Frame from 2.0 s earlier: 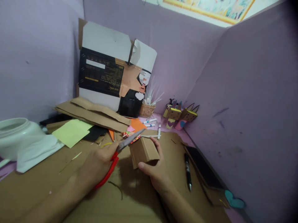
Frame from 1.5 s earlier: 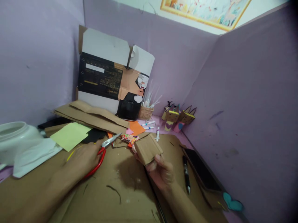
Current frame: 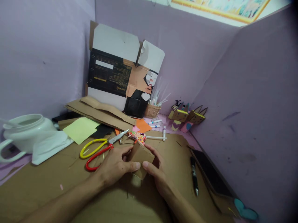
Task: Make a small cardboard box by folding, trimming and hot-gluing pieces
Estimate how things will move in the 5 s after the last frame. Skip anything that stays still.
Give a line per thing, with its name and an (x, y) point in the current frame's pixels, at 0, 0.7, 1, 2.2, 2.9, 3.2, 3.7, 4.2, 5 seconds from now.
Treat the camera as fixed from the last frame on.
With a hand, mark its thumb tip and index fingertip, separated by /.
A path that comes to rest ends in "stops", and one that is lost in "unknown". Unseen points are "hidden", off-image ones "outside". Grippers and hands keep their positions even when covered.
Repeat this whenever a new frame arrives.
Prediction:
small cardboard box: (141, 160) (143, 157) (143, 165) (141, 165) (140, 155) (136, 154) (132, 156) (139, 149) (140, 152)
right hand: (144, 163)/(145, 145) (150, 154)/(151, 142) (146, 160)/(143, 152) (147, 158)/(142, 154) (148, 154)/(147, 150) (141, 159)/(145, 159) (135, 166)/(142, 160) (143, 161)/(146, 148) (137, 168)/(145, 142)

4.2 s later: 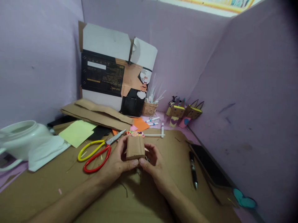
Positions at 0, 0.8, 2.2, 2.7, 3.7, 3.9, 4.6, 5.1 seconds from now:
small cardboard box: (136, 148) (137, 150) (132, 144) (140, 152) (133, 168) (133, 168) (129, 170) (126, 170)
left hand: (141, 159)/(135, 137) (139, 164)/(131, 141) (126, 139)/(135, 142) (132, 143)/(137, 145) (125, 144)/(122, 136) (117, 142)/(118, 137) (130, 153)/(129, 143) (130, 153)/(129, 147)
right hand: (140, 159)/(143, 146) (135, 167)/(141, 141) (148, 156)/(153, 135) (142, 162)/(148, 136) (156, 153)/(145, 142) (157, 150)/(147, 138) (129, 158)/(131, 144) (129, 193)/(138, 146)

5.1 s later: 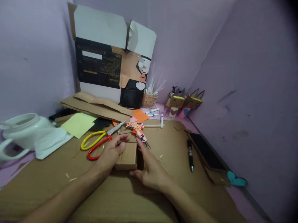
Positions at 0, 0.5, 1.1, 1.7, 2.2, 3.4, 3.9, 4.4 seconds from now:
small cardboard box: (127, 156) (141, 151) (141, 140) (138, 153) (140, 154) (139, 161) (138, 160) (138, 155)
left hand: (130, 141)/(129, 137) (137, 164)/(136, 135) (136, 154)/(129, 132) (142, 167)/(137, 133) (141, 166)/(139, 137) (130, 168)/(145, 148) (132, 166)/(141, 147) (134, 162)/(144, 149)
right hand: (130, 176)/(137, 135) (137, 165)/(146, 132) (133, 158)/(150, 130) (146, 157)/(140, 137) (167, 147)/(162, 150) (145, 166)/(162, 175) (157, 156)/(160, 159) (146, 158)/(145, 153)

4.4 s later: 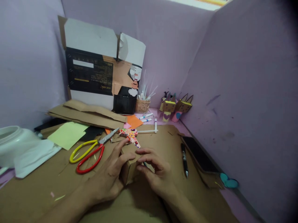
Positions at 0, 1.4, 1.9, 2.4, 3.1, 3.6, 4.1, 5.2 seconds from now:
small cardboard box: (130, 165) (134, 159) (131, 161) (130, 158) (129, 157) (134, 159) (127, 164) (119, 148)
left hand: (127, 172)/(136, 157) (134, 160)/(131, 141) (135, 165)/(131, 143) (134, 158)/(125, 140) (132, 167)/(127, 141) (124, 171)/(134, 167) (127, 171)/(133, 147) (118, 150)/(120, 137)
right hand: (139, 167)/(137, 163) (137, 158)/(138, 142) (139, 156)/(137, 153) (132, 177)/(137, 193) (132, 176)/(139, 193) (128, 187)/(135, 203) (128, 191)/(135, 208) (177, 154)/(182, 149)

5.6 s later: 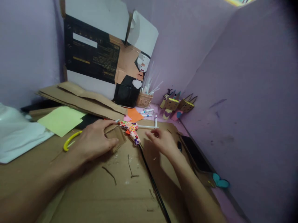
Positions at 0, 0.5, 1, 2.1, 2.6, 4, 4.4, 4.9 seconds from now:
small cardboard box: (115, 137) (110, 136) (116, 139) (119, 143) (119, 143) (119, 143) stops
floral hot glue gun: (130, 128) (144, 119) (155, 150) (139, 166) (140, 165) (145, 158) (145, 158) (155, 144)
left hand: (115, 137)/(115, 124) (110, 136)/(111, 124) (115, 139)/(115, 126) (118, 145)/(121, 129) (118, 145)/(120, 128) (117, 143)/(119, 128) (117, 143)/(119, 128) (119, 136)/(120, 130)
right hand: (148, 133)/(151, 136) (138, 132)/(141, 132) (149, 161)/(149, 162) (136, 180)/(135, 177) (135, 180)/(136, 175) (140, 171)/(140, 171) (139, 171)/(140, 171) (150, 153)/(146, 151)

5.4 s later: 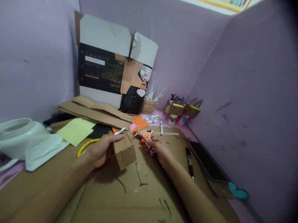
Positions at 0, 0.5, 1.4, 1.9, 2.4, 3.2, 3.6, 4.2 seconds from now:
small cardboard box: (124, 152) (135, 163) (140, 157) (140, 157) (140, 157) (141, 157) (141, 157) (144, 157)
left hand: (126, 135)/(129, 138) (139, 148)/(140, 143) (140, 169)/(138, 143) (142, 170)/(137, 144) (143, 170)/(139, 144) (138, 168)/(141, 144) (137, 169)/(140, 144) (141, 156)/(139, 142)
right hand: (144, 139)/(144, 142) (127, 186)/(132, 142) (139, 170)/(141, 146) (138, 169)/(141, 146) (138, 169)/(141, 146) (140, 168)/(141, 146) (140, 170)/(141, 146) (151, 150)/(149, 147)

